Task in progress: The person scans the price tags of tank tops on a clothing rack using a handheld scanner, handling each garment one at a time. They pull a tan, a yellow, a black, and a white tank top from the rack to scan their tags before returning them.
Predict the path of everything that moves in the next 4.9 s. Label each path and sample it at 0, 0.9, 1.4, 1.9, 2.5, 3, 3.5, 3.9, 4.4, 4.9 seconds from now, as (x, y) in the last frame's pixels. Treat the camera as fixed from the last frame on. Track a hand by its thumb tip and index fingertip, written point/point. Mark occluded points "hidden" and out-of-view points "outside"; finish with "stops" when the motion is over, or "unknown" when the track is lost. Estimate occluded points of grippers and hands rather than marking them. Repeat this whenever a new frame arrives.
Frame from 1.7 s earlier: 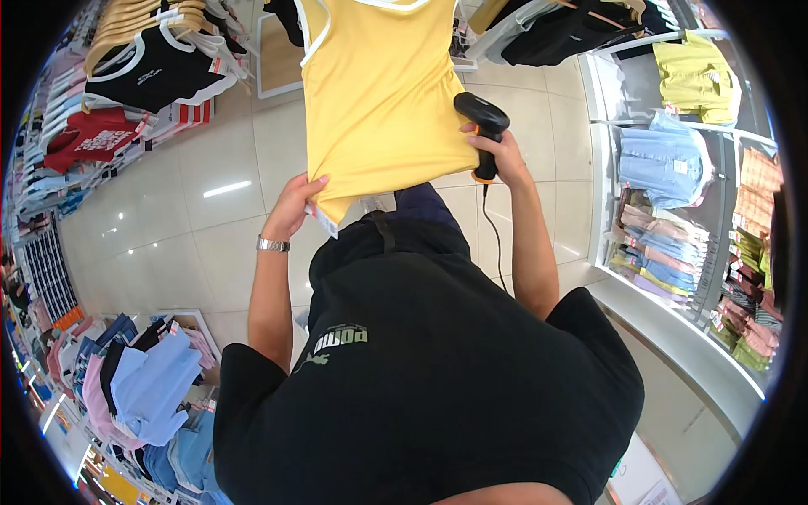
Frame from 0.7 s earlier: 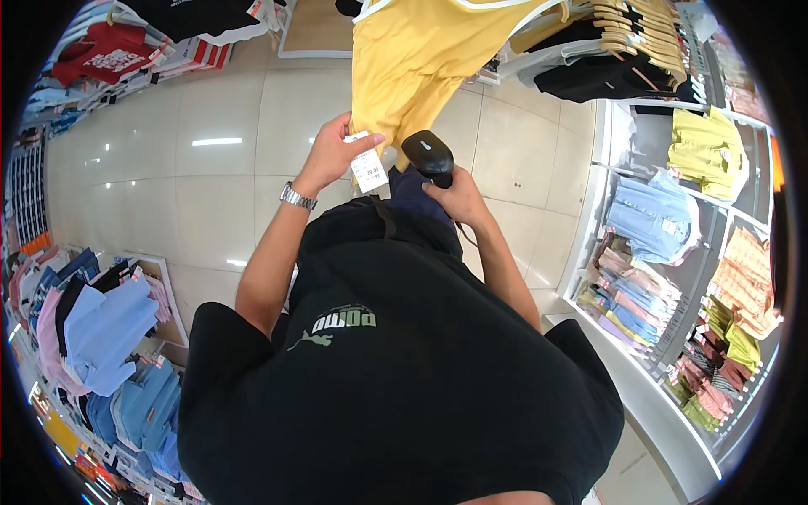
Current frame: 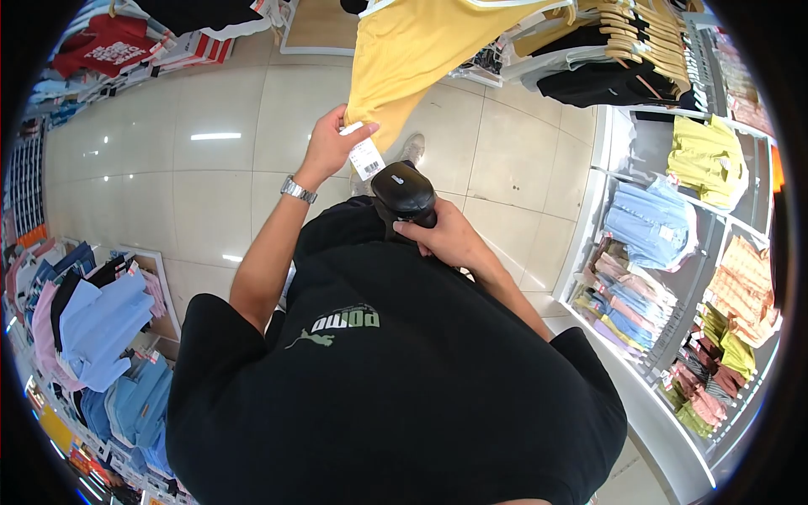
black handheld barcode scanner: (407, 194) (405, 195) (413, 174) (471, 117) (486, 101) (536, 99) (585, 138) (659, 141) (717, 94) hidden
yellow and tan tank top on hanger: (414, 44) (409, 48) (424, 28) (452, 4) outside (510, 16) (531, 62) (584, 76) (617, 38) (622, 15)
left hand: (375, 126)/(371, 118) (374, 127)/(370, 119) (366, 124)/(364, 118) (371, 60)/(363, 36) outside outside (588, 100)/(581, 88) (631, 70)/(634, 61) unknown
right hand: (398, 228)/(406, 216) (397, 227)/(407, 219) (402, 207)/(410, 196) (447, 142)/(454, 137) (467, 121)/(473, 118) (499, 104)/(502, 107) (539, 125)/(559, 128) (619, 118)/(640, 122) (688, 82)/(698, 79) (708, 45)/(712, 40)

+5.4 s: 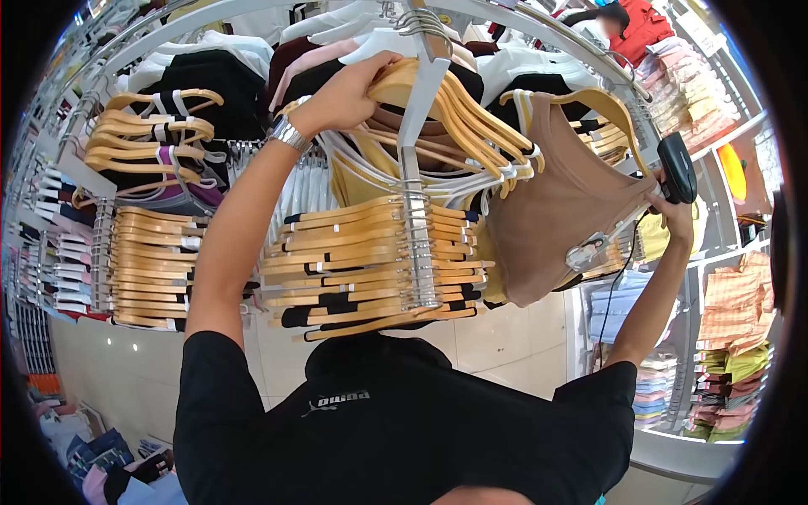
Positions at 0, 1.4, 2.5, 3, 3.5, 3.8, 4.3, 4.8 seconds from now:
black handheld barcode scanner: (675, 170) (511, 57) (520, 48) (503, 191) (457, 351) (422, 346) (420, 330) (411, 346)
yellow and tan tank top on hanger: (562, 199) (495, 121) hidden hidden hidden hidden hidden hidden
left hand: (369, 98)/(402, 60) (372, 83)/(373, 87) (332, 99)/(333, 52) unknown
right hand: (650, 197)/(658, 175) (512, 100)/(503, 76) (512, 68)/(502, 49) unknown

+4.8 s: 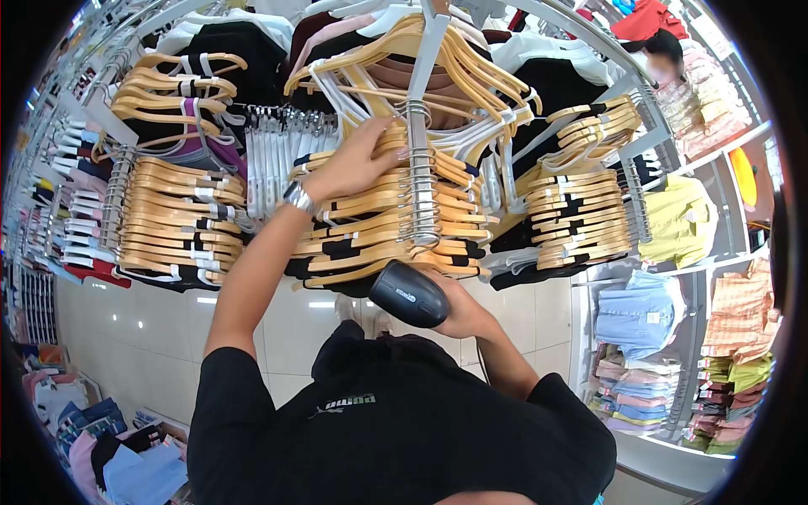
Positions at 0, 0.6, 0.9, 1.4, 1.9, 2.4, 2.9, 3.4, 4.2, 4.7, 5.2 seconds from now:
black handheld barcode scanner: (409, 294) (397, 309) (396, 311) (350, 327) (269, 322) (212, 290) (207, 259) (205, 264) (218, 299) (230, 303) (233, 310)
black white-trimmed tank top on hanger: (170, 280) (170, 280) (170, 280) (170, 280) (170, 280) (170, 280) (170, 280) (171, 277) (175, 297) (180, 297) (191, 299)
left hand: (401, 156)/(400, 124) (407, 23)/(403, 23) (410, 21)/(393, 28) (243, 239)/(243, 225) (217, 350)/(215, 342) (165, 350)/(163, 339) (115, 284)/(107, 274) (119, 274)/(115, 265) (119, 286)/(125, 278) (130, 301)/(144, 283) (167, 318)/(178, 306)
right hand: (414, 320)/(403, 274) (410, 333)/(386, 290) (407, 332)/(387, 305) (359, 354)/(348, 334) (276, 351)/(272, 331) (206, 309)/(214, 301) (200, 285)/(207, 270) (199, 286)/(206, 267) (213, 305)/(217, 286) (233, 313)/(227, 284) (229, 314)/(233, 285)

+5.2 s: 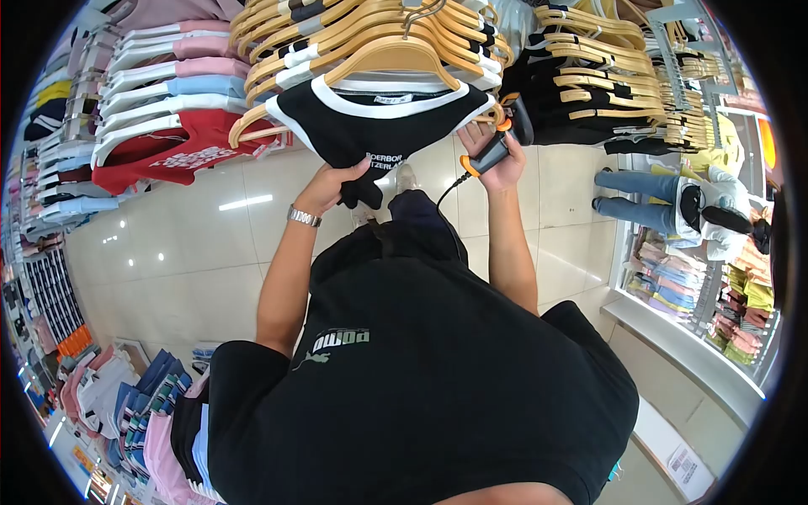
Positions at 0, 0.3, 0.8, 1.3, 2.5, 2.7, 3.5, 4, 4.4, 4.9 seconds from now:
black handheld barcode scanner: (504, 134) (505, 169) (482, 185) (454, 180) (457, 188) (443, 208) (485, 200) (518, 205) (510, 212) (492, 220)
black white-trimmed tank top on hanger: (376, 139) (383, 143) (377, 151) (376, 149) (380, 156) (381, 156) (387, 169) (398, 186) (396, 180) (431, 157)
left hand: (365, 162)/(369, 147) (356, 165)/(369, 149) (339, 163)/(364, 151) (343, 167)/(369, 158) (323, 201)/(327, 192) (341, 224)/(340, 205) (308, 223)/(321, 233) (308, 250)/(321, 247) (332, 255)/(337, 248) (416, 174)/(401, 146)
right hand: (510, 137)/(495, 106) (499, 174)/(496, 153) (470, 197)/(476, 166) (439, 211)/(436, 165) (447, 217)/(434, 179) (441, 235)/(425, 201) (470, 223)/(470, 203) (502, 229)/(499, 201) (494, 238)/(494, 214) (477, 248)/(476, 224)

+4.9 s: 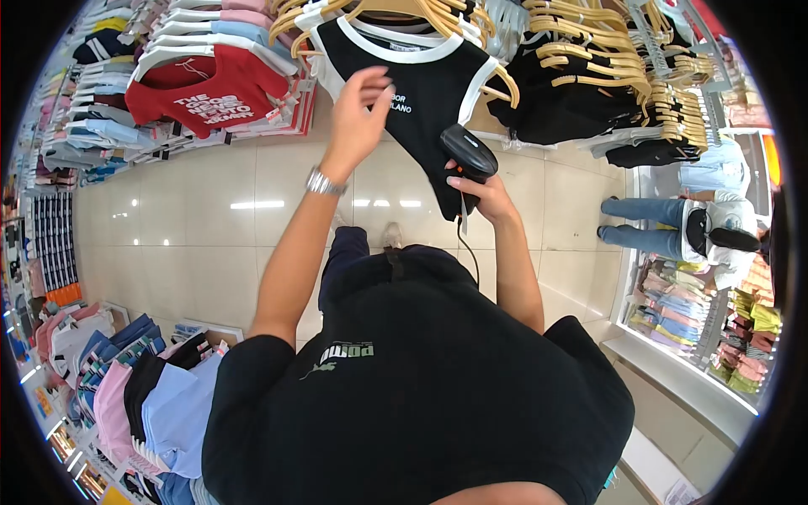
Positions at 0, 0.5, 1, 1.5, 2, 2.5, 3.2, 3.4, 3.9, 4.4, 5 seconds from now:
black handheld barcode scanner: (468, 157) (475, 156) (461, 209) (472, 231) (463, 216) (463, 214) (453, 199) (446, 196) (444, 197) (448, 197) (441, 199)
black white-trimmed tank top on hanger: (417, 107) (414, 112) (378, 114) (359, 152) (361, 149) (381, 68) (389, 54) (390, 53) (388, 43) stops
left hand: (390, 92)/(380, 71) outside/(450, 7) (427, 113)/(418, 99) (381, 171)/(377, 153) (365, 75)/(351, 80) outside/(352, 14) (361, 7)/(352, 10) outside/(366, 7) outside outside outside
right hand: (452, 183)/(453, 161) (455, 180)/(457, 159) (453, 236)/(458, 224) (467, 259)/(462, 233) (456, 242)/(448, 214) (454, 240)/(449, 216) (445, 223)/(441, 205) (439, 220)/(436, 202) (437, 221)/(435, 202) (438, 219)/(440, 211) (433, 222)/(434, 207)

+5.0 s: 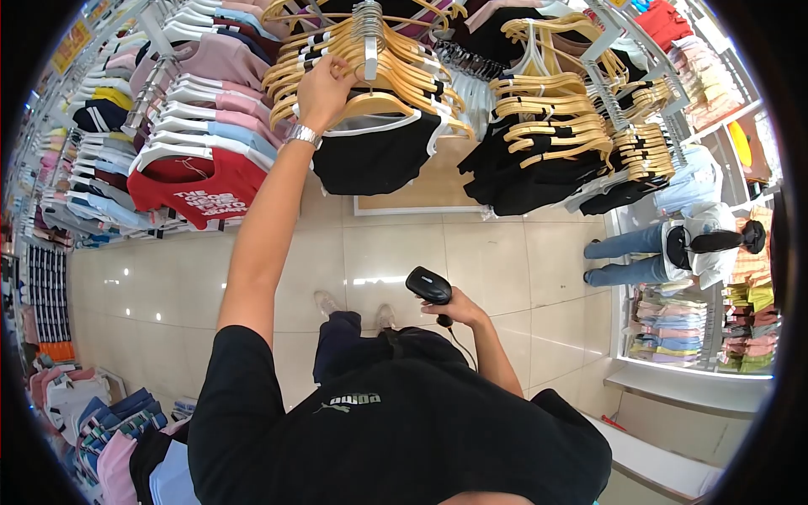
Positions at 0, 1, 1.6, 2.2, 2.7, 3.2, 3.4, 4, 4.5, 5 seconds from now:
black handheld barcode scanner: (431, 289) (427, 171) (453, 202) (427, 251) (450, 283) (466, 269) (476, 262) (443, 269) (431, 276) (452, 265)
black white-trimmed tank top on hanger: (374, 151) (362, 158) (365, 197) (368, 214) (368, 228) (370, 226) (370, 227) (368, 223) (372, 212) (380, 212)
left hand: (361, 73)/(342, 69) (335, 181)/(326, 171) (362, 239)/(367, 228) (339, 255)/(360, 241) (348, 297)/(339, 279) (320, 295)/(319, 278) (311, 291)/(311, 274) (307, 269)/(327, 261) (350, 274)/(346, 273) (329, 266)/(343, 273)
right hand: (425, 311)/(424, 297) (418, 191)/(416, 174) (441, 218)/(441, 192) (424, 276)/(409, 251) (448, 305)/(433, 277) (455, 288)/(454, 277) (463, 281)/(463, 270) (434, 289)/(431, 275) (424, 297)/(428, 288) (438, 281)/(437, 266)

